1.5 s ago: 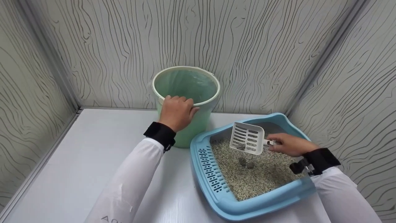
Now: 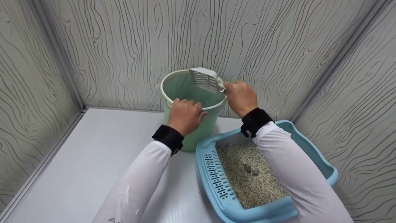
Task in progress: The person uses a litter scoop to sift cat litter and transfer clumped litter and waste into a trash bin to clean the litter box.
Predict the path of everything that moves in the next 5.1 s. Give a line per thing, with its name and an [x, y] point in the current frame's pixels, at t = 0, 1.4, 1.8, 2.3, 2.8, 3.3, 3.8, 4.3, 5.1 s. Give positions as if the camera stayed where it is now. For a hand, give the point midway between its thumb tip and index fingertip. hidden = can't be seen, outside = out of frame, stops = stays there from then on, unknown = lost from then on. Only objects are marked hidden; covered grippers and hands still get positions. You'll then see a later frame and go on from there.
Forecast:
white slotted litter scoop: [206, 81] [263, 151] [254, 161] [243, 167] [250, 159] [258, 156] [261, 147] [261, 144] [262, 153]
gray litter clump: [247, 168] [247, 168] hidden hidden hidden [253, 157] [256, 152] [256, 149] [258, 157]
right hand: [228, 93] [286, 155] [275, 164] [265, 168] [280, 164] [289, 166] [290, 158] [287, 158] [292, 161]

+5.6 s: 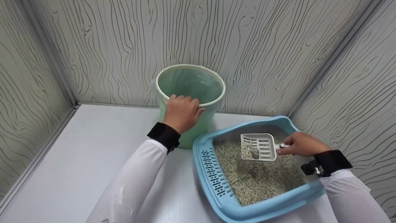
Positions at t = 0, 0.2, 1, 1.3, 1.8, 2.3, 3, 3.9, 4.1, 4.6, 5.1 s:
white slotted litter scoop: [260, 147] [260, 144] [261, 150] [263, 150] [262, 148] [262, 146] [254, 147] [231, 153] [243, 148] [254, 150] [257, 140]
gray litter clump: [255, 153] [255, 150] [255, 151] [257, 153] [256, 152] [247, 153] [222, 162] [221, 159] [234, 153] [248, 148] [255, 136]
right hand: [289, 157] [290, 156] [291, 156] [290, 158] [289, 158] [286, 160] [282, 157] [256, 159] [271, 157] [281, 163] [284, 156]

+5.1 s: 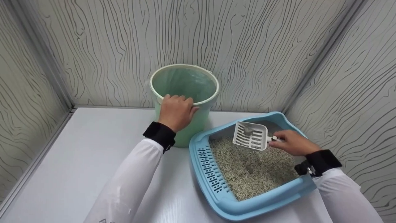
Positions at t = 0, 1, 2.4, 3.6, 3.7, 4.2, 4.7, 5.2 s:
white slotted litter scoop: [252, 136] [247, 107] [258, 133] [248, 154] [252, 154] [253, 146] [251, 151] [249, 134]
gray litter clump: [249, 168] [249, 168] [249, 168] [246, 157] [246, 156] [247, 149] [247, 152] [245, 136]
right hand: [278, 150] [270, 123] [283, 144] [268, 159] [274, 161] [275, 158] [272, 160] [272, 147]

